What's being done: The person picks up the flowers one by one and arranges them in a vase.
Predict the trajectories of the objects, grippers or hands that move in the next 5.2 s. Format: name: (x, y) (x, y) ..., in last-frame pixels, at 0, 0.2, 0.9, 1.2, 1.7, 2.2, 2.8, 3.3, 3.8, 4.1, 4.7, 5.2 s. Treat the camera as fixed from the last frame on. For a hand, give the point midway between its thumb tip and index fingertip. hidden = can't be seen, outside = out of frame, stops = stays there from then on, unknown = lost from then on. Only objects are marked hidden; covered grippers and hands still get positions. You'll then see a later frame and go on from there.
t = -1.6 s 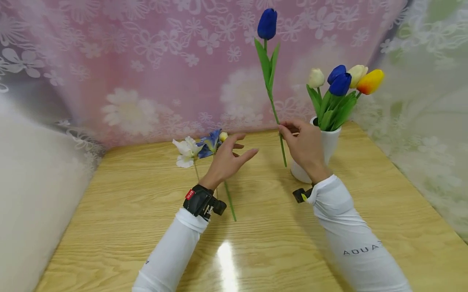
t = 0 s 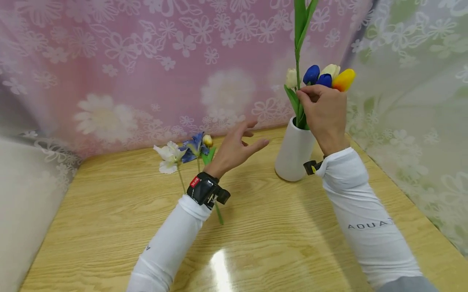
blue tulip: (298, 50) (295, 58) (292, 98) stops
cream-yellow tulip: (208, 158) (208, 158) (208, 158) (208, 158) (208, 158) (208, 158) (208, 158) (204, 170) (214, 160) (217, 152) (229, 131) (261, 93)
left hand: (266, 130) (264, 132) (258, 140) (244, 145) (217, 158) (203, 167) (200, 171) (200, 170) (206, 168) (209, 165) (218, 156) (234, 147)
right hand: (300, 91) (300, 97) (297, 112) (278, 131) (243, 159) (220, 179) (214, 188) (219, 185) (224, 175) (228, 168) (239, 151) (267, 123)

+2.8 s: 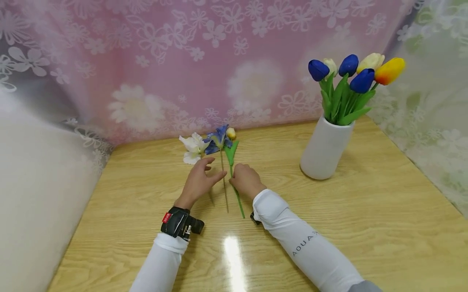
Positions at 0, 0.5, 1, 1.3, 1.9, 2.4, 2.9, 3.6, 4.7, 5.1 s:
cream-yellow tulip: (231, 163) (236, 162) (245, 152) (248, 144) (261, 123) (298, 84) (349, 54) (368, 41) (341, 84) (341, 84)
left hand: (223, 164) (223, 163) (230, 162) (233, 159) (243, 150) (260, 141) (279, 130) (292, 127) (278, 139) (254, 142)
right hand: (236, 182) (242, 180) (248, 169) (252, 163) (265, 146) (298, 117) (341, 91) (361, 75) (345, 100) (303, 126)

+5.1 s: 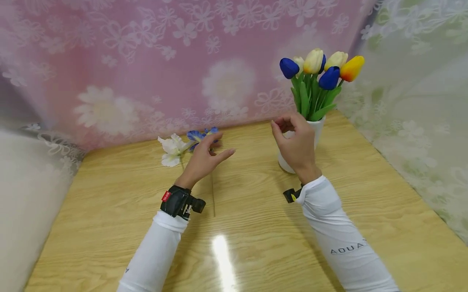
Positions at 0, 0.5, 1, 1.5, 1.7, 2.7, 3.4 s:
blue iris: (205, 139) (205, 139) (205, 139) (201, 148) (204, 139) (224, 94) (283, 44)
left hand: (232, 141) (208, 153) (197, 161) (193, 165) (194, 164) (214, 151) (242, 136)
right hand: (277, 124) (231, 155) (216, 170) (211, 174) (214, 168) (235, 136) (276, 102)

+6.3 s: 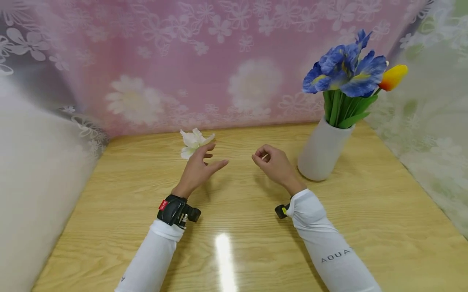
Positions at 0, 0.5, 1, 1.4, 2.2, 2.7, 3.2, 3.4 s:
white iris: (195, 144) (195, 144) (195, 144) (194, 145) (208, 115) (268, 80) (345, 54) (387, 47)
left hand: (225, 151) (206, 156) (192, 162) (189, 165) (200, 158) (229, 150) (251, 146) (260, 142)
right hand: (256, 157) (228, 168) (207, 173) (205, 175) (217, 153) (265, 127) (318, 110) (341, 103)

